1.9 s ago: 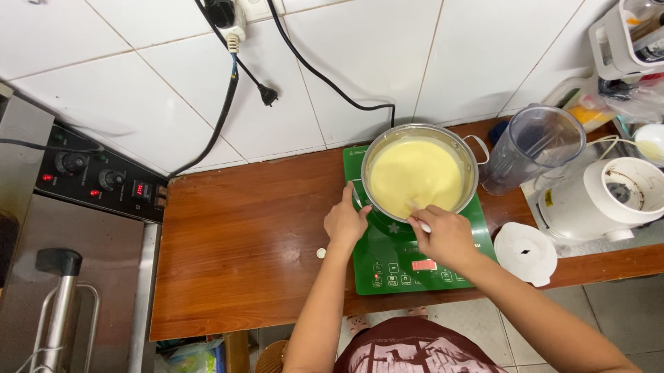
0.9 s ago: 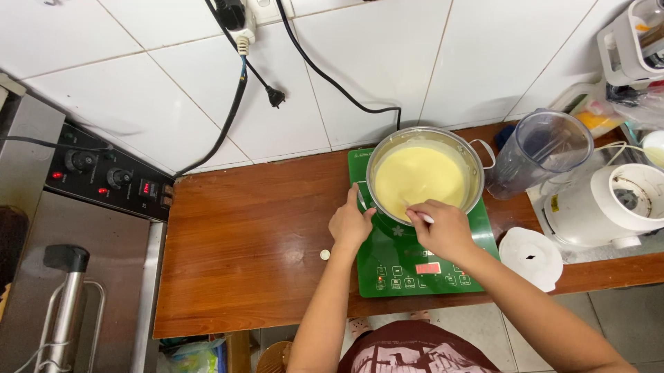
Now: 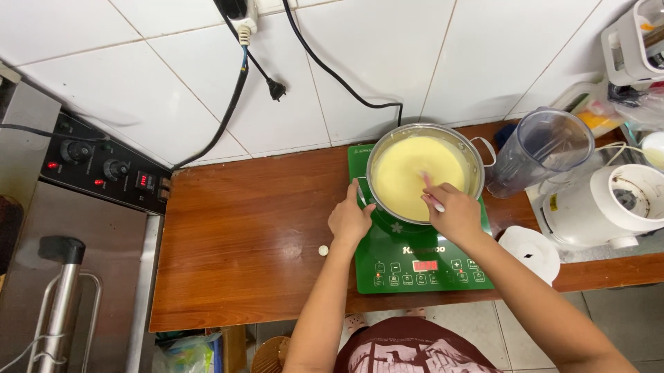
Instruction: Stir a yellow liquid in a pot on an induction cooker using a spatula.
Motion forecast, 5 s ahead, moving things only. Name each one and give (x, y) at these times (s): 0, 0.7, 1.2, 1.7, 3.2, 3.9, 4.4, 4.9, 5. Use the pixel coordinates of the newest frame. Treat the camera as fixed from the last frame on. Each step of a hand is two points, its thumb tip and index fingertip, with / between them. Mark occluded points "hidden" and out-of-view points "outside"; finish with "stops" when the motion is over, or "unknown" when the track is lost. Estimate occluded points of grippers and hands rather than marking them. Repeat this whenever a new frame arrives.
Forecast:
pink-handled spatula: (431, 190) (428, 206) (435, 208) (430, 209) (495, 149) (417, 200) (404, 184) (405, 160) (392, 163)
right hand: (426, 198)/(426, 194) (423, 212)/(424, 212) (431, 207)/(433, 207) (426, 208)/(427, 209) (500, 137)/(501, 145) (427, 188)/(423, 203) (397, 187)/(400, 187) (389, 166)/(400, 165) (377, 168)/(389, 166)

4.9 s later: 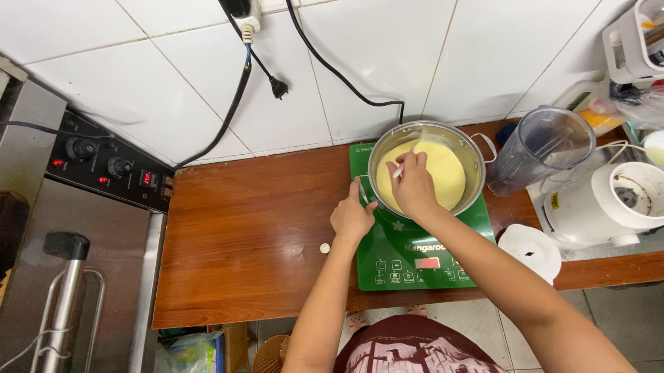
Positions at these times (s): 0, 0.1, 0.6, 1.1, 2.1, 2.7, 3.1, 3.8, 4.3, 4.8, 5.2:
pink-handled spatula: (406, 159) (392, 162) (442, 116) (469, 181) (413, 204) (419, 212) (441, 196) (424, 218) (438, 208) (443, 204) (437, 200)
right hand: (389, 165)/(401, 164) (378, 167)/(389, 165) (435, 118)/(446, 124) (476, 169)/(476, 179) (411, 216)/(409, 210) (418, 214)/(416, 215) (432, 202)/(437, 200) (417, 221)/(420, 222) (427, 215)/(432, 213) (435, 211)/(438, 209) (432, 214)/(431, 208)

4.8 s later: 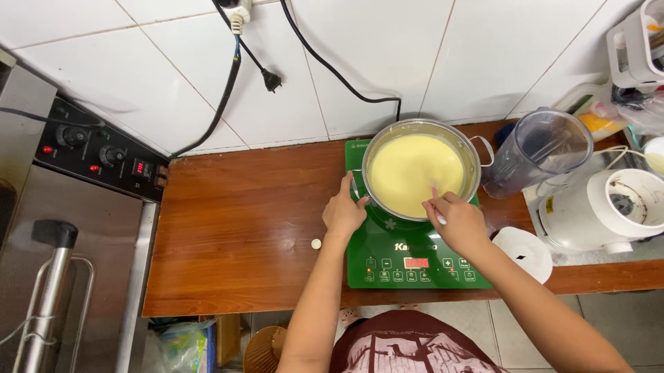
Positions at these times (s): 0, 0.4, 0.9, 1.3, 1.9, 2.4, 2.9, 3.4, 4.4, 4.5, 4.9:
pink-handled spatula: (437, 201) (430, 197) (421, 198) (418, 210) (423, 204) (438, 198) (407, 132) (481, 119) (392, 169) (397, 154) (443, 117)
right hand: (428, 208)/(431, 207) (425, 211)/(424, 205) (418, 210)/(416, 204) (414, 216)/(413, 215) (416, 208)/(417, 210) (433, 199)/(432, 201) (410, 130)/(412, 122) (487, 113)/(488, 112) (390, 159)/(390, 179) (386, 141)/(389, 156) (436, 109)/(448, 115)

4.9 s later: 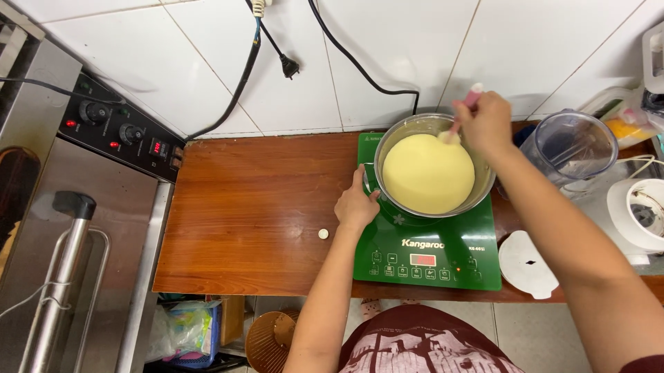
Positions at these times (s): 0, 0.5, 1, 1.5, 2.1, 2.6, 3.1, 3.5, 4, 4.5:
pink-handled spatula: (461, 115) (496, 171) (466, 193) (425, 202) (427, 206) (426, 207) (426, 198) (426, 212) (424, 199) (426, 193)
right hand: (454, 106)/(466, 113) (504, 157)/(501, 173) (467, 195)/(466, 193) (426, 208)/(422, 204) (425, 213)/(424, 208) (421, 215)/(421, 210) (424, 208)/(421, 201) (420, 216)/(419, 213) (421, 207)/(419, 202) (422, 201)/(420, 194)

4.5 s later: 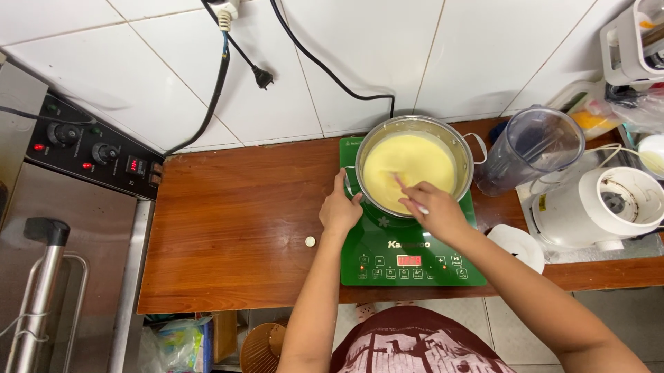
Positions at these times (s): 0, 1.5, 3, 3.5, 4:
pink-handled spatula: (408, 193) (426, 193) (393, 200) (395, 202) (398, 209)
right hand: (405, 201)/(403, 194) (417, 197)/(421, 198) (389, 203)/(393, 209) (391, 204)/(393, 208) (397, 205)/(394, 213)

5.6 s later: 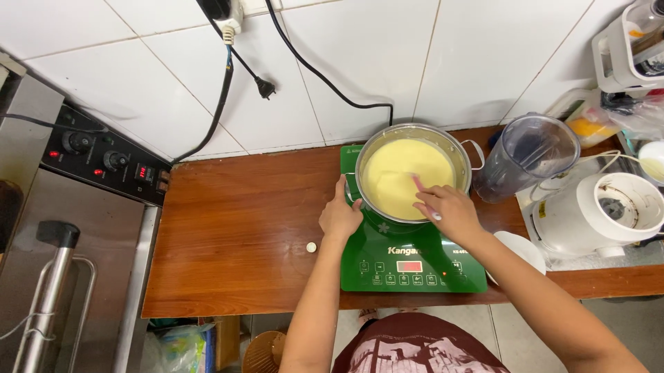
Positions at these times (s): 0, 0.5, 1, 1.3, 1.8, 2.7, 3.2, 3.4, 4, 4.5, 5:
pink-handled spatula: (423, 194) (413, 202) (430, 155) (423, 117) (480, 155) (391, 147) (465, 135) (473, 164) (463, 212) (414, 192) (425, 209)
right hand: (419, 205)/(419, 200) (411, 213)/(407, 207) (434, 151)/(437, 148) (423, 118)/(424, 111) (479, 138)/(483, 148) (379, 134)/(385, 153) (463, 121)/(473, 132) (476, 149)/(478, 163) (467, 217)/(464, 210) (414, 201)/(410, 194) (421, 210)/(422, 208)

